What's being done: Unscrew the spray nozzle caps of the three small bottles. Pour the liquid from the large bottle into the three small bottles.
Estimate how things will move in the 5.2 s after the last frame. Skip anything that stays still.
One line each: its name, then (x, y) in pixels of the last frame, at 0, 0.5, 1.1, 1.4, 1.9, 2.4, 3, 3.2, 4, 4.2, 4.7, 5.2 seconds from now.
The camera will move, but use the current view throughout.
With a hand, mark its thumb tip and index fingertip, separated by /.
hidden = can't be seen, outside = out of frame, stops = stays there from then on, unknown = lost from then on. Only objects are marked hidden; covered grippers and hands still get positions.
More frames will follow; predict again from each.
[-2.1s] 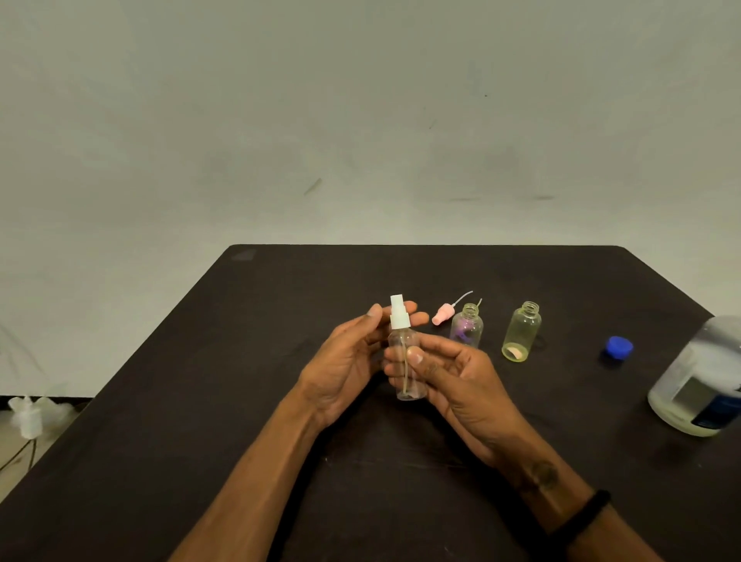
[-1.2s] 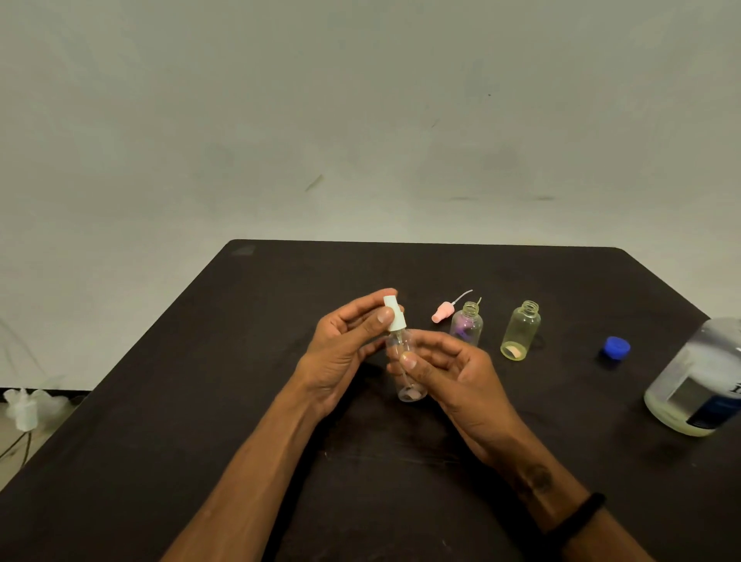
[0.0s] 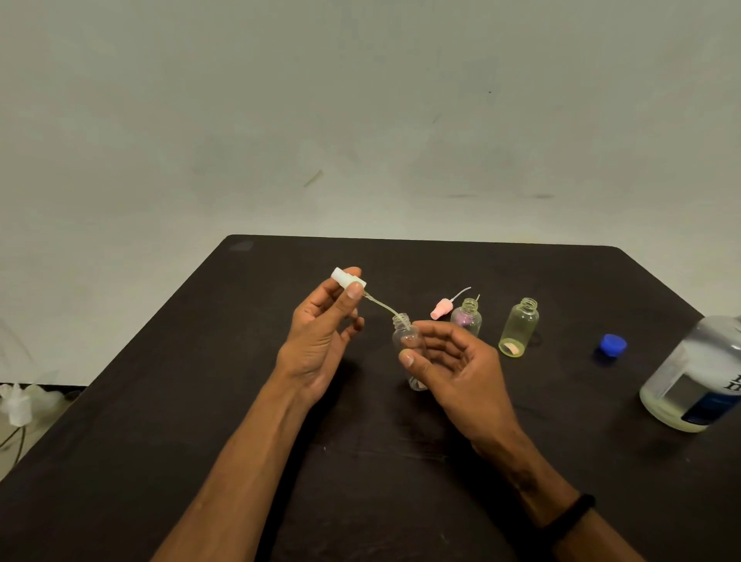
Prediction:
small clear bottle: (410, 351) (414, 347) (413, 340) (401, 333) (367, 324) (357, 316) stops
white spray nozzle cap: (351, 282) (368, 304) (403, 293) (410, 297) stops
small yellowish bottle with purple print: (465, 322) (465, 322) (465, 322) (465, 322) (465, 322) (465, 322) (409, 319) stops
small plain yellow bottle: (519, 328) (519, 328) (519, 328) (519, 328) (519, 328) (519, 328) (519, 328) (519, 328) (519, 328) (519, 328) (531, 334) (550, 334)
large Renu solution bottle: (696, 373) (696, 373) (696, 373) (696, 373) (696, 373) (696, 373) (696, 373) (696, 373) (696, 373) (710, 371) (674, 314) (628, 315)
left hand: (360, 291)/(362, 272) (380, 303)/(366, 298) (414, 289)/(399, 284) (404, 276)/(388, 277) (325, 289)/(343, 306) (392, 338)/(360, 299) (365, 329)/(348, 307) (369, 332)/(345, 304) (548, 367)/(492, 303) (550, 344)/(497, 298) (550, 338)/(534, 316) (560, 340)/(549, 311)
right hand: (402, 355)/(413, 327) (405, 353)/(421, 323) (403, 351)/(426, 316) (390, 343)/(412, 311) (355, 332)/(379, 307) (450, 333)/(490, 326) (397, 329)/(432, 303) (395, 329)/(431, 301) (691, 378)/outside (660, 375)/outside (635, 332)/(704, 292) (607, 344)/(648, 288)

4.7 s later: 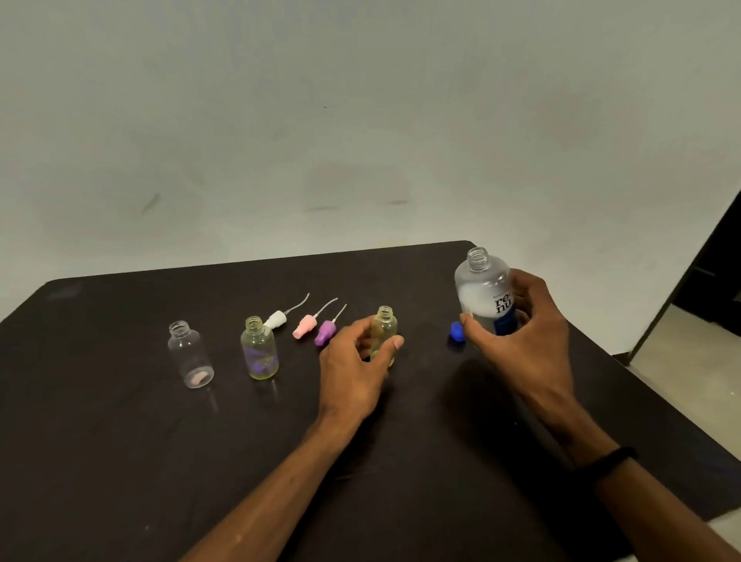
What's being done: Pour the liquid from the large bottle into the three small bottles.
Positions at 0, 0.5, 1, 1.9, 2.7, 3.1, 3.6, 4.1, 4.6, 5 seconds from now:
small plain yellow bottle: (383, 336) (396, 333) (406, 342) stops
large Renu solution bottle: (486, 297) (463, 302) (471, 312) (466, 313) (466, 309) stops
left hand: (398, 337)/(384, 318) (404, 337)/(391, 311) (413, 350)/(402, 318) stops
right hand: (458, 318)/(499, 274) (449, 332)/(470, 276) (463, 342)/(478, 285) (461, 341)/(470, 285) (467, 336)/(469, 277) stops

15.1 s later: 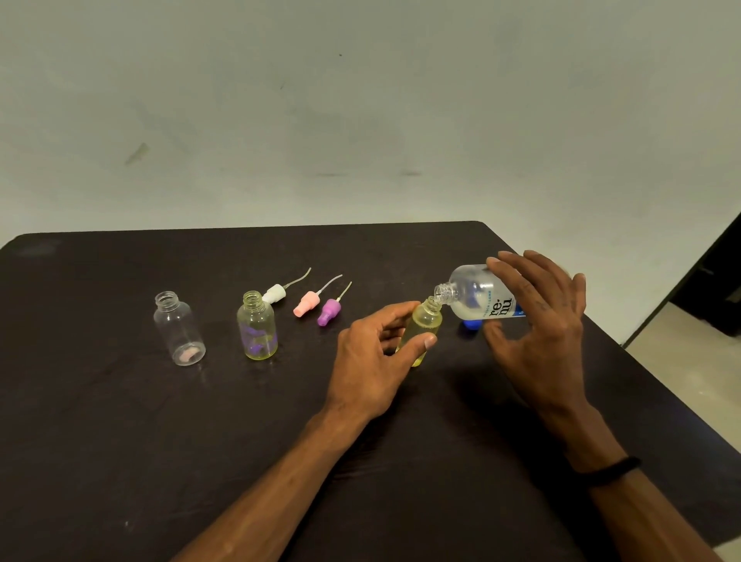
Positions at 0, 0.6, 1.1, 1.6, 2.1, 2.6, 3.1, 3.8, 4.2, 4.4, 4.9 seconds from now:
small yellowish bottle with purple print: (257, 327) (257, 327) (257, 327) (257, 327) (257, 327) (260, 326) (404, 362) (407, 365) stops
small plain yellow bottle: (421, 329) (421, 329) (419, 317) (413, 313) stops
large Renu solution bottle: (486, 292) (487, 292) (484, 297) (488, 298) (485, 320) (480, 321) (488, 321) (484, 321) stops
left hand: (430, 337)/(422, 300) (430, 336)/(420, 299) (428, 324)/(417, 293) (425, 326)/(406, 291) (261, 334)/(205, 317) (275, 322)/(245, 310) (418, 373)/(405, 328) (418, 376)/(411, 329) stops
right hand: (490, 321)/(498, 261) (486, 322)/(496, 262) (474, 327)/(500, 267) (461, 314)/(509, 267) (456, 336)/(506, 287) (451, 340)/(502, 289) (463, 349)/(504, 289) (472, 355)/(489, 292) (474, 354)/(487, 289) stops

